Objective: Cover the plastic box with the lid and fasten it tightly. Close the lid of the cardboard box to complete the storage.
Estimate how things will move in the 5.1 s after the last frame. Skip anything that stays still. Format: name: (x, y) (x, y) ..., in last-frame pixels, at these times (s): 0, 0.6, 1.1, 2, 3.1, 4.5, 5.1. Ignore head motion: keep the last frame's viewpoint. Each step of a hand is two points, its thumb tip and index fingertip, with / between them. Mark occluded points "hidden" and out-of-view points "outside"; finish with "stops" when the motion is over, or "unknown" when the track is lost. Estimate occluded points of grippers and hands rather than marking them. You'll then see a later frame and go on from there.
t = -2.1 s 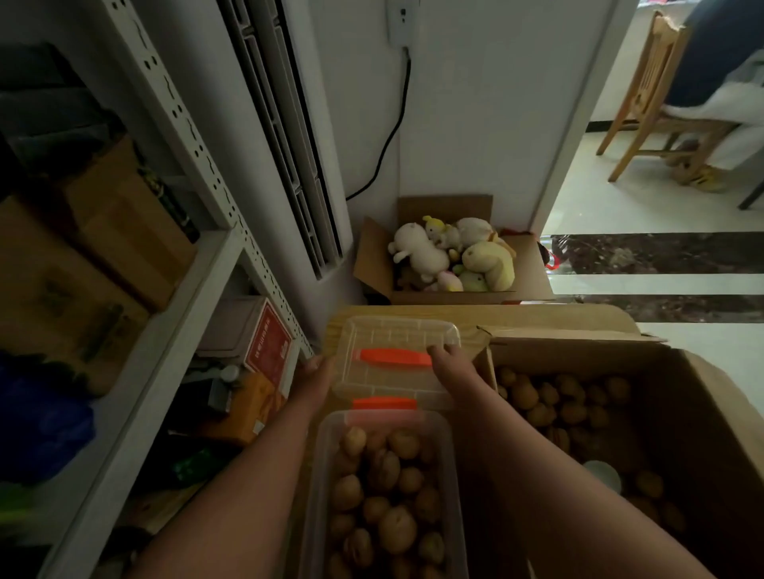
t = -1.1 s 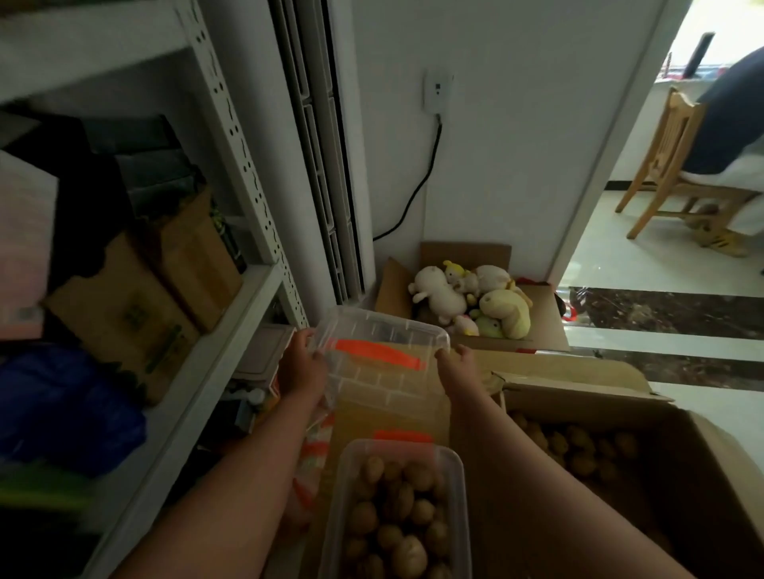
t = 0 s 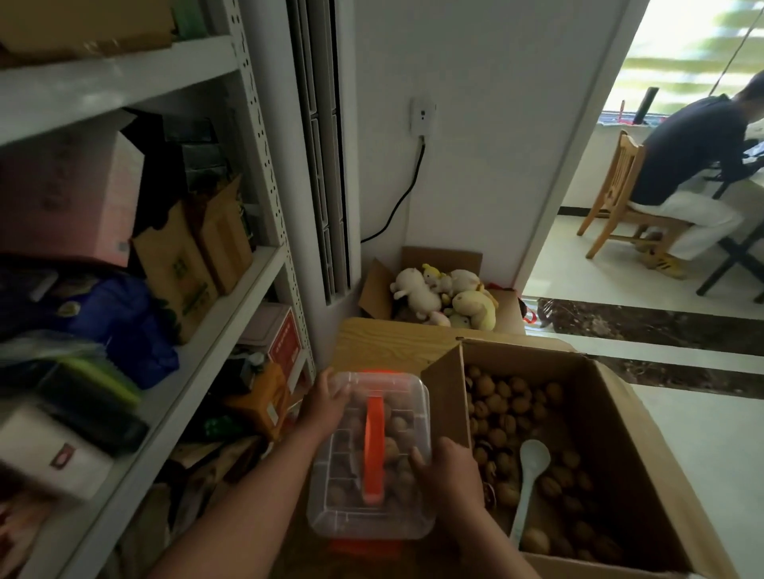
clear plastic lid with orange handle: (374, 452) (378, 453) (381, 453) (377, 454) (378, 453) (370, 449) (332, 445)
clear plastic box of walnuts with orange latches: (374, 468) (374, 468) (374, 468) (377, 471) (378, 467) (370, 462) (332, 458)
left hand: (350, 382)/(334, 365) (351, 384)/(338, 373) (350, 385)/(338, 373) (353, 392)/(349, 362) (379, 389)/(380, 364) (377, 393)/(375, 366) (409, 409)/(392, 368)
right hand: (412, 442)/(426, 451) (411, 453)/(426, 460) (406, 459)/(422, 465) (411, 453)/(422, 448) (416, 461)/(430, 426) (403, 505)/(393, 489) (393, 489)/(398, 439)

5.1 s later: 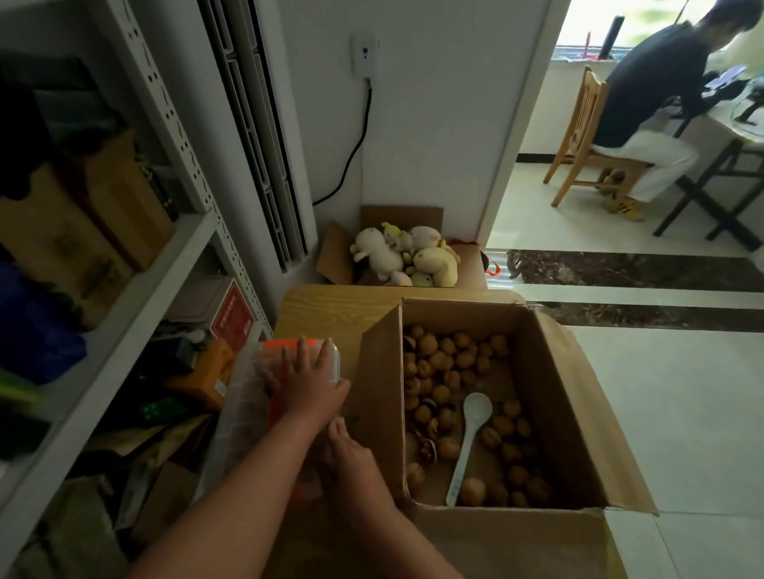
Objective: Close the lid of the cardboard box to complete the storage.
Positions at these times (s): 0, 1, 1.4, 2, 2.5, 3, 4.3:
white cardboard box of walnuts: (487, 412) (481, 398) (483, 393) (493, 420) (491, 422) (499, 431) (490, 415)
left hand: (346, 375)/(327, 335) (408, 283)/(401, 294) (409, 268)/(407, 278) (424, 300)/(426, 301) (466, 379)/(457, 345) (488, 493)/(498, 421) (443, 443)/(432, 351)
right hand: (322, 458)/(329, 407) (520, 296)/(527, 291) (531, 283)/(526, 284) (532, 332)/(525, 327) (516, 378)/(516, 353) (537, 430)/(538, 429) (505, 427)/(502, 387)

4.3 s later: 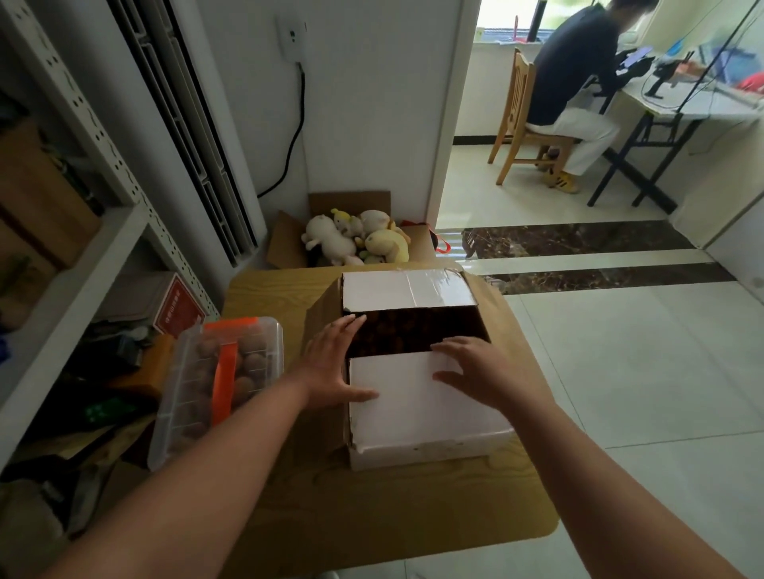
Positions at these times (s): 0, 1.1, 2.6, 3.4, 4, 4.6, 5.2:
white cardboard box of walnuts: (420, 364) (424, 357) (427, 356) (442, 342) (423, 344) (406, 338) (403, 335)
left hand: (378, 393)/(364, 313) (384, 395)/(396, 330) (345, 345)/(320, 362) (314, 271)/(340, 296) (388, 303)/(374, 294) (375, 327)/(360, 299) (382, 330)/(380, 298)
right hand: (433, 372)/(430, 338) (524, 308)/(553, 301) (432, 352)/(432, 328) (473, 329)/(493, 314) (438, 332)/(471, 312) (382, 336)/(396, 289) (401, 307)/(401, 287)

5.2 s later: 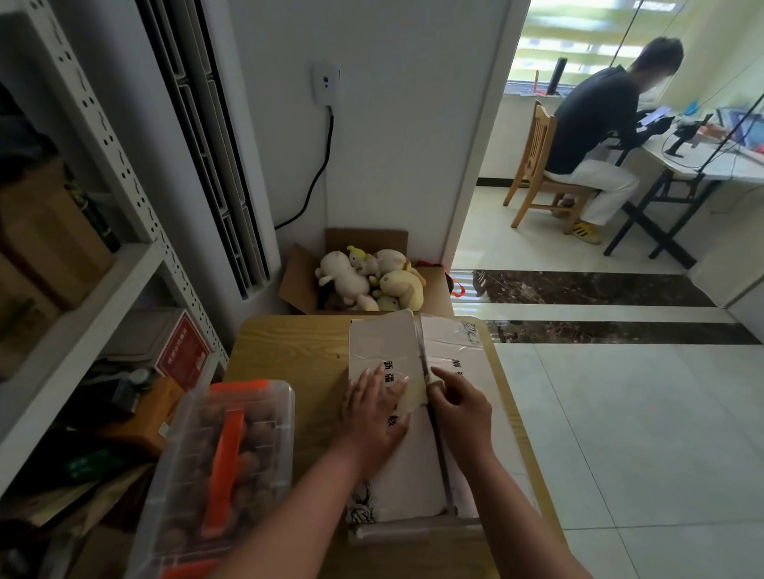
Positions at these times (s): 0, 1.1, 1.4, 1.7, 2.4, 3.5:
clear plastic lid with orange handle: (221, 473) (221, 473) (221, 473) (221, 473) (225, 472) (294, 435)
clear plastic box of walnuts with orange latches: (224, 485) (224, 485) (224, 485) (224, 485) (229, 484) (297, 447)
left hand: (407, 408)/(405, 370) (431, 432)/(434, 398) (429, 431)/(431, 399) (427, 430)/(429, 398) (244, 413)/(189, 395) (301, 382)/(255, 359)
right hand: (430, 386)/(431, 363) (445, 397)/(456, 387) (436, 443)/(436, 431) (436, 405)/(436, 402) (409, 414)/(458, 370) (417, 418)/(451, 375)

